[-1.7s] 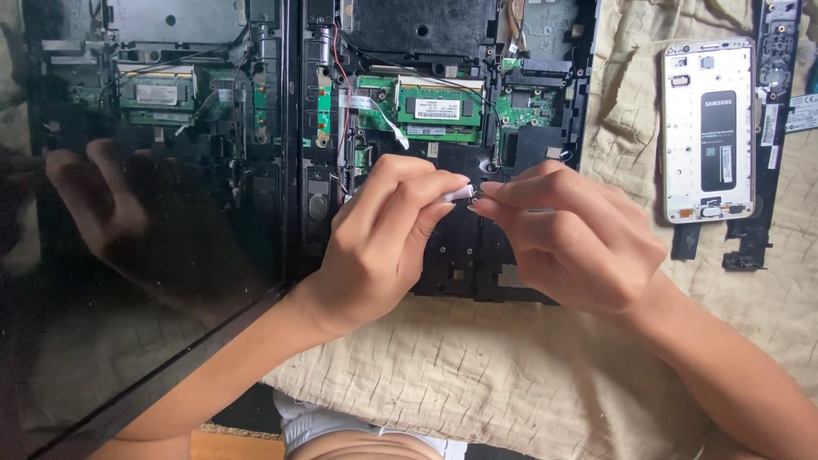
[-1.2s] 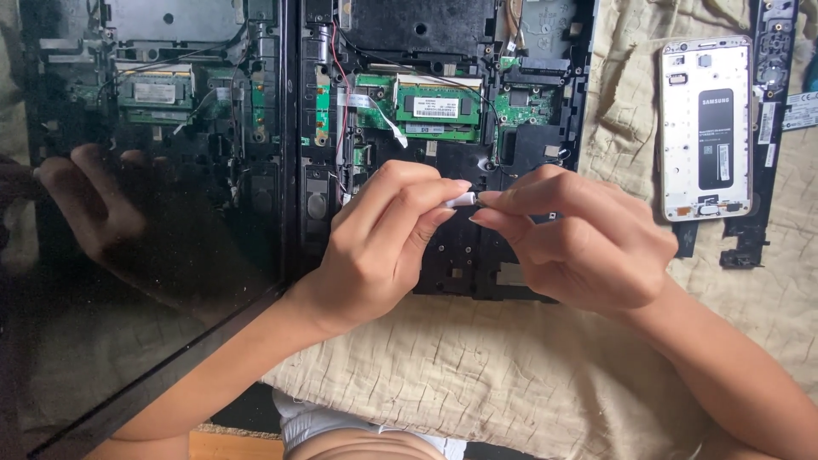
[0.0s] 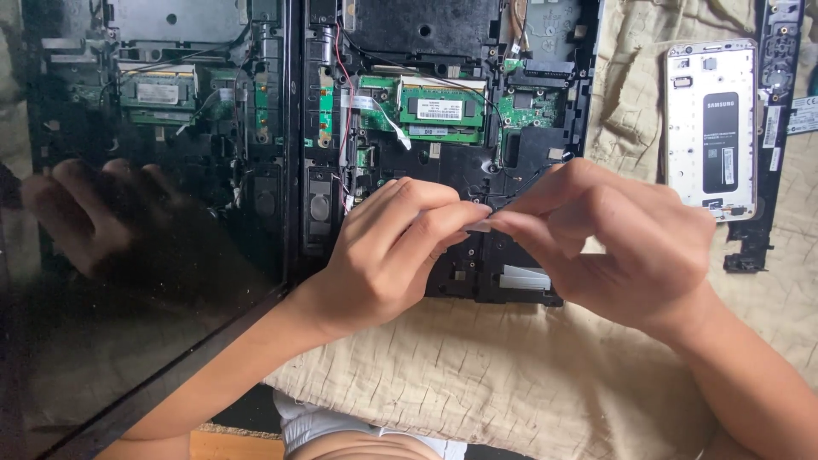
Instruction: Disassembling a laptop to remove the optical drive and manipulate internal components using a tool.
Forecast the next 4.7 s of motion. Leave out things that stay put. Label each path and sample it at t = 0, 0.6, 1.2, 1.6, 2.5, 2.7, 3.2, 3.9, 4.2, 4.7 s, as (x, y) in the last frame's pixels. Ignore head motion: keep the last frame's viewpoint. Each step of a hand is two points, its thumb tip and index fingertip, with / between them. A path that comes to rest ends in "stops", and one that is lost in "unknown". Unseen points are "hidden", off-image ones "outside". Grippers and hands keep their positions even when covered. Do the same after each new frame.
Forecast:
white screwdriver handle: (477, 226) (456, 241) (455, 240) (448, 253) (442, 225) (442, 226) (442, 225) (434, 224) (435, 226) (446, 225)
small metal screwdriver bit: (485, 222) (476, 237) (474, 236) (472, 251) (464, 220) (463, 222) (462, 221) (464, 218) (479, 198) (475, 187)
left hand: (464, 220)/(478, 205) (448, 228)/(465, 210) (438, 222)/(454, 207) (440, 231)/(459, 209) (425, 208)/(439, 188) (426, 209)/(440, 189) (427, 210)/(440, 189) (450, 227)/(455, 188) (451, 226)/(452, 187) (456, 229)/(462, 218)
right hand: (505, 214)/(568, 253) (489, 238)/(514, 253) (493, 240)/(548, 233) (493, 251)/(555, 246) (477, 227)/(527, 247) (474, 227)/(527, 244) (474, 227)/(526, 243) (480, 227)/(523, 240) (496, 208)/(546, 221) (496, 190)/(539, 194)

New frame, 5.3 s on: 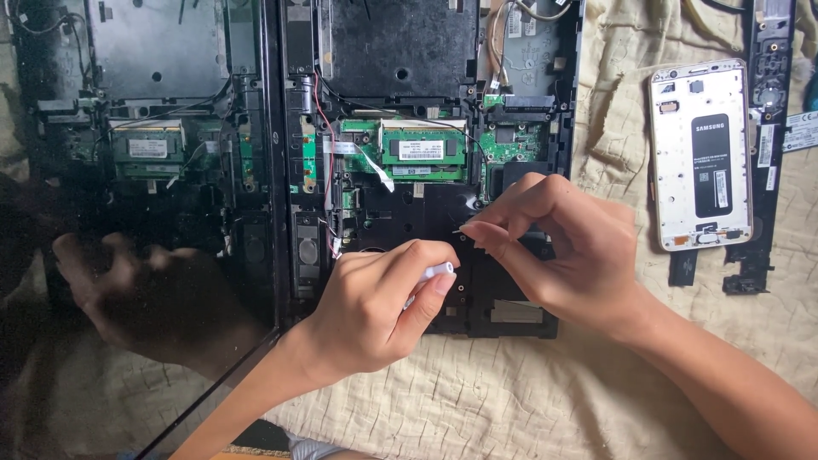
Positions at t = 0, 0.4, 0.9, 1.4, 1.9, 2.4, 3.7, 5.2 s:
small metal screwdriver bit: (458, 231) (456, 232) (456, 231) (456, 233) (454, 235) (453, 236) (452, 237) (456, 268)
right hand: (480, 232)/(520, 238) (477, 234)/(518, 239) (477, 231)/(516, 237) (476, 232)/(515, 238) (477, 237)/(515, 241) (477, 237)/(513, 243) (472, 237)/(512, 243) (485, 271)/(533, 274)

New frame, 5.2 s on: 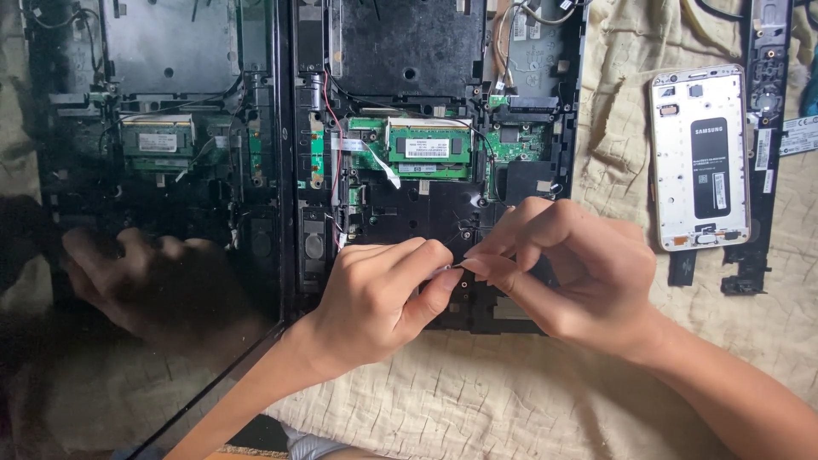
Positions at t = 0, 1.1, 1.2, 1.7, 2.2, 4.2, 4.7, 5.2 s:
white screwdriver handle: (441, 271) (440, 274) (443, 286) (431, 267) (429, 278) hidden (478, 411) (479, 369)
small metal screwdriver bit: (458, 264) (453, 272) (457, 283) (450, 263) (447, 277) hidden hidden (613, 184)
left hand: (450, 271)/(441, 272) (431, 260)/(440, 271) (435, 273)/(445, 277) (415, 252)/(426, 240) (416, 265)/(430, 251) (447, 447)/(414, 454) (499, 400)/(455, 385) (513, 370)/(465, 363)
right hand: (487, 267)/(533, 269) (482, 283)/(524, 285) (478, 281)/(528, 276) (458, 271)/(515, 310) (453, 308)/(501, 325) (634, 201)/(645, 173) unknown

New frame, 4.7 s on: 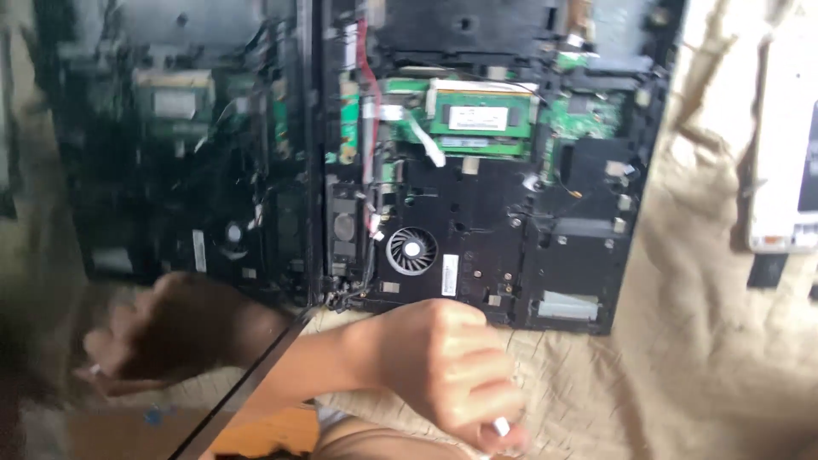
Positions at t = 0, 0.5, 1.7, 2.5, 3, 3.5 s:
white screwdriver handle: (500, 427) (502, 383) (494, 387) (487, 380) (481, 370) (483, 369)
small metal screwdriver bit: hidden (667, 151) (667, 151) (660, 164) (744, 189) hidden
white Samsung phone without back cover: (790, 134) (790, 134) outside outside outside outside
left hand: (523, 417)/(475, 395) (540, 385)/(487, 375) (530, 394)/(483, 383) (526, 384)/(474, 377) (521, 377)/(473, 370) (524, 374)/(475, 371)

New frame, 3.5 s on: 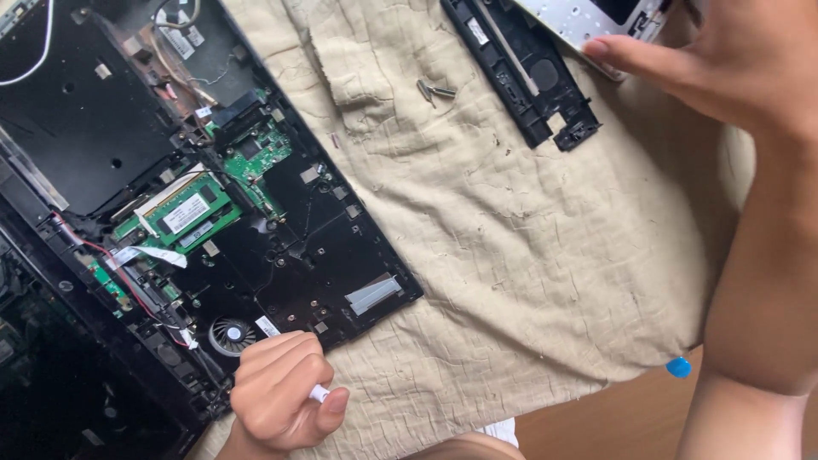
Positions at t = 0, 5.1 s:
white screwdriver handle: (318, 394) outside
left hand: (351, 379)/(325, 395) outside

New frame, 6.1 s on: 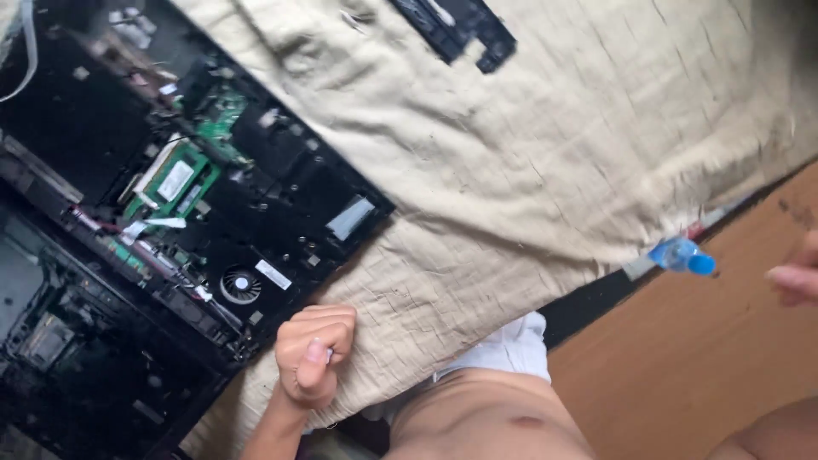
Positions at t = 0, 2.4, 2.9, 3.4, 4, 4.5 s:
white screwdriver handle: (329, 354) (247, 362) (278, 374) (281, 378) (273, 370) (370, 429)
left hand: (330, 341)/(324, 365) (250, 385)/(277, 386) (287, 402)/(302, 400) (295, 397)/(303, 401) (277, 392)/(300, 397) (352, 452)/(365, 447)

